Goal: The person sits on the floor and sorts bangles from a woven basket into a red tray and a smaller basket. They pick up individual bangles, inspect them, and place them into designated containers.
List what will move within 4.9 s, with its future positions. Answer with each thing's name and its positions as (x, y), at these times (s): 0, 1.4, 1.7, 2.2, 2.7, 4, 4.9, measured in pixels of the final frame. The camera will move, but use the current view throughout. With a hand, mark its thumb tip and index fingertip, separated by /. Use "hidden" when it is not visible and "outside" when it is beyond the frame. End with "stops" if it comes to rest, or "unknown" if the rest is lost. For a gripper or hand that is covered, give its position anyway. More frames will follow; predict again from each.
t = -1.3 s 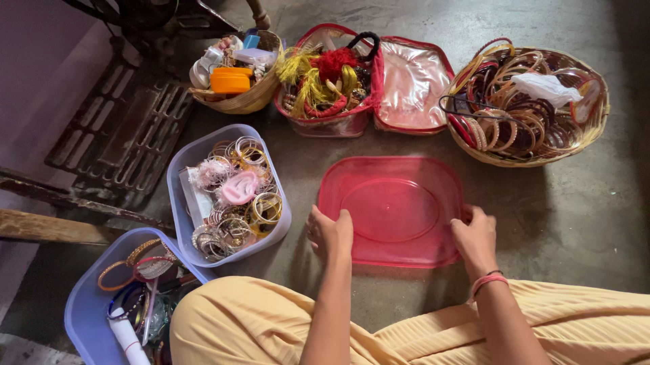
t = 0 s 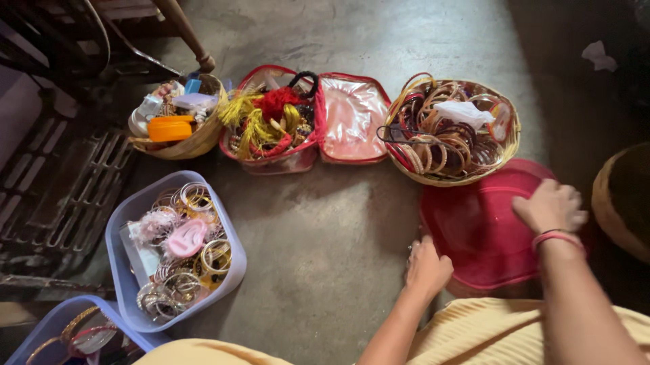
red plastic tray: (498, 225) (514, 230) stops
woven basket full of bangles: (452, 131) (355, 236) (337, 241) (336, 229) stops
white tissue: (464, 113) (464, 113) (355, 217) (331, 194) (378, 218) (366, 205) (374, 208)
left hand: (441, 259)/(430, 241) (336, 239)/(307, 192) (330, 238)/(332, 221) (307, 210)/(312, 201) (355, 235)/(342, 213) (320, 190)/(342, 194) (335, 191)/(341, 190)
right hand: (514, 199)/(546, 186) (401, 267)/(411, 240) (382, 268)/(394, 242) (418, 232)/(418, 210) (372, 219)/(377, 222) (386, 190)/(387, 198) (377, 215)/(367, 199)

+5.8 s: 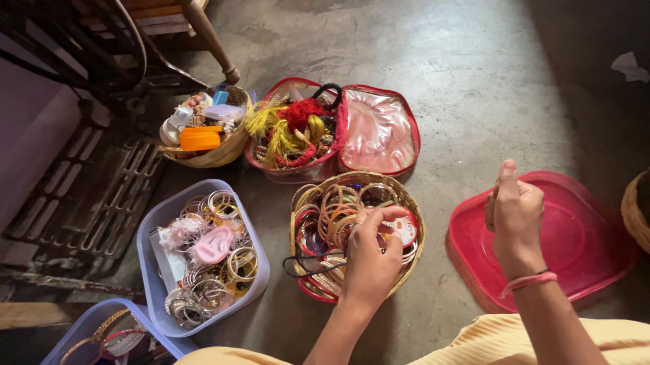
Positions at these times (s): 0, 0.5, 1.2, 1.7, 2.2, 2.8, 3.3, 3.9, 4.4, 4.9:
white tissue: hidden hidden hidden hidden (486, 145) (467, 149) (460, 179) stops
light wicker bowl basket: (640, 210) (648, 180) (512, 141) (462, 153) stops
small round red and white container: (403, 229) (403, 229) (403, 229) (403, 229) (403, 229) (403, 229) (403, 229) (405, 199) (442, 188) (442, 188)
black cord: (305, 266) (305, 266) (305, 266) (305, 266) (305, 266) (305, 266) (305, 266) (305, 266) (305, 266) (336, 266)
left hand: (395, 234)/(402, 214) (392, 234)/(400, 214) (384, 228)/(390, 214) (366, 223)/(371, 210) (344, 213)/(349, 199) (340, 208)/(343, 195) (340, 214)/(339, 198) (334, 217)/(330, 201) (336, 219)/(330, 201) (326, 277)/(318, 261)
right hand: (512, 163)/(504, 202) (611, 209)/(640, 190) (488, 195)/(479, 192) (466, 177)/(470, 178) (483, 143)/(478, 151) (466, 149)/(466, 137) (396, 214)/(392, 197) (412, 196)/(414, 188) (465, 167)/(502, 144) (360, 258)/(363, 238)

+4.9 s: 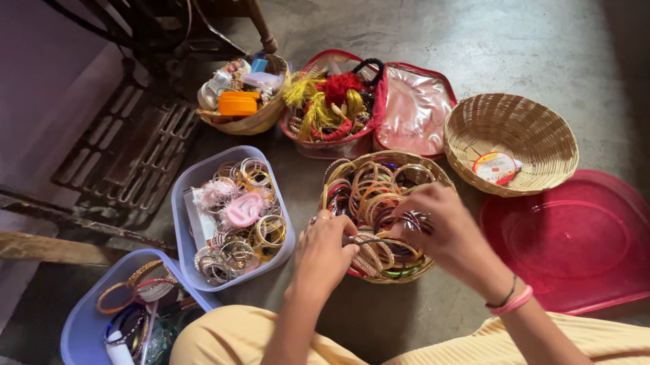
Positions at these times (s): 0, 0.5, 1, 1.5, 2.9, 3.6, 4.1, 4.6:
black cord: (366, 240) (376, 222) (413, 161) (472, 126) (411, 192) (447, 187) (387, 198) (595, 152)
left hand: (356, 249)/(349, 232) (366, 223)/(359, 223) (343, 181)/(340, 183) (446, 253)/(434, 234) (397, 209)/(399, 181) (374, 197)/(380, 197) (368, 191)/(379, 192) (393, 218)/(395, 196)
right hand: (394, 233)/(399, 214) (395, 227)/(393, 222) (495, 156)/(489, 161) (508, 105)/(505, 105) (424, 188)/(413, 179) (498, 176)/(493, 168) (381, 227)/(377, 219) (563, 148)/(553, 144)

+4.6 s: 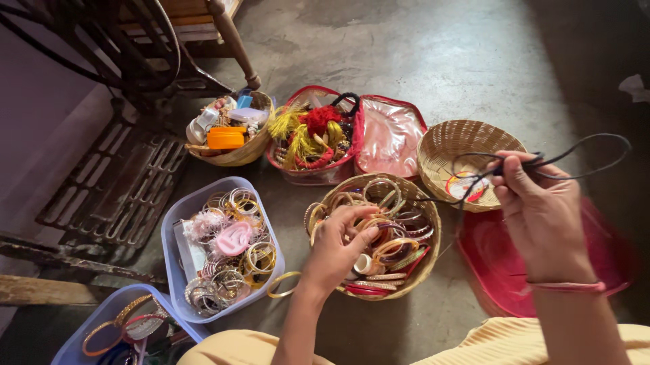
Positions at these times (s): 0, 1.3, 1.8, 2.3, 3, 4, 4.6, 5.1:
black cord: (538, 162) (439, 244) stops
bunch of orange bangles: (396, 250) (396, 250) (401, 218) (407, 207) (387, 197) (377, 210) (390, 209) (390, 209)
bunch of dark purple bangles: hidden hidden (385, 210) (385, 210) hidden (402, 203) (424, 193) (399, 213)
left hand: (373, 231)/(374, 210) (343, 236)/(332, 211) (369, 221)/(362, 206) (395, 232)/(393, 226) (381, 224)/(379, 217) (352, 221)/(346, 212) (381, 222)/(371, 195) (414, 249)/(399, 191)
right hand: (513, 160)/(505, 158) (410, 245)/(407, 217) (421, 215)/(413, 197) (413, 216)/(411, 188) (379, 248)/(395, 187) (403, 224)/(405, 212) (430, 204)/(438, 180) (403, 230)/(401, 186)

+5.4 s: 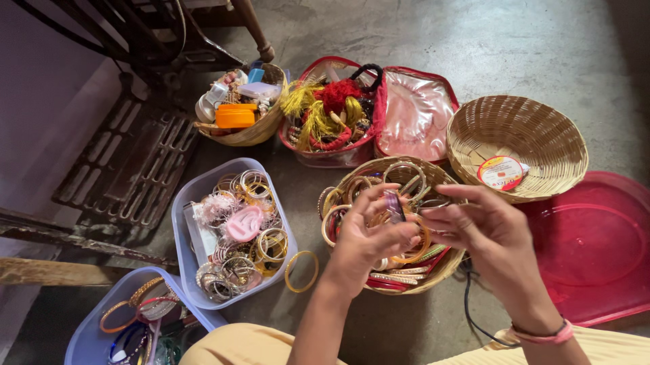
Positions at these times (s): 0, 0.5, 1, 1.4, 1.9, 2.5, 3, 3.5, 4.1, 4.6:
bunch of dark purple bangles: (394, 208) (393, 220) (407, 246) (382, 221) (342, 203) (321, 205) (316, 204) (346, 208) (372, 211) (384, 207)
single dark purple bangle: hidden hidden hidden hidden hidden hidden hidden (376, 207) (443, 185) (413, 200)
left hand: (412, 231)/(397, 189) (371, 204)/(391, 205) (405, 237)/(413, 223) (386, 220)/(381, 195) (347, 204)/(333, 174) (342, 206)/(306, 184) (340, 202)/(309, 178) (369, 218)/(347, 182) (388, 231)/(375, 185) (402, 229)/(382, 178)
right hand: (451, 210)/(441, 190) (435, 231)/(427, 202) (411, 281)/(394, 212) (474, 223)/(457, 203) (422, 231)/(420, 213) (436, 207)/(443, 184) (365, 246)/(366, 240) (394, 228)/(391, 221) (470, 193)/(467, 195) (441, 208)/(432, 211)

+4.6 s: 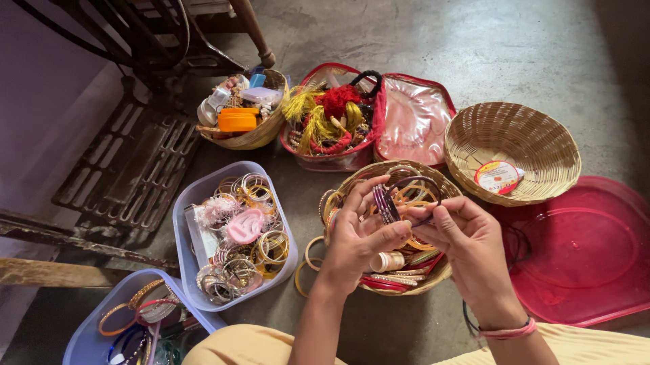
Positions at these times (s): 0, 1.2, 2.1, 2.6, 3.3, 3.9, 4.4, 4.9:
woven basket full of bangles: (396, 227) (396, 227) (396, 227) (396, 227) (393, 227) (391, 231) (393, 229) (378, 226)
bunch of dark purple bangles: (387, 206) (409, 233) (403, 226) (405, 239) (477, 274) (479, 279) (559, 265) (560, 279)
left hand: (404, 226)/(385, 178) (412, 249)/(407, 204) (407, 242)/(407, 207) (407, 235)/(415, 219) (334, 245)/(316, 225) (356, 275)/(344, 258) (348, 270)/(343, 252) (329, 268)/(327, 240)
right hand: (442, 207)/(433, 210) (399, 270)/(392, 209) (403, 271)/(395, 199) (391, 273)/(392, 212) (462, 283)/(473, 261) (458, 277)/(476, 246) (522, 255)/(553, 224) (479, 240)/(480, 238)

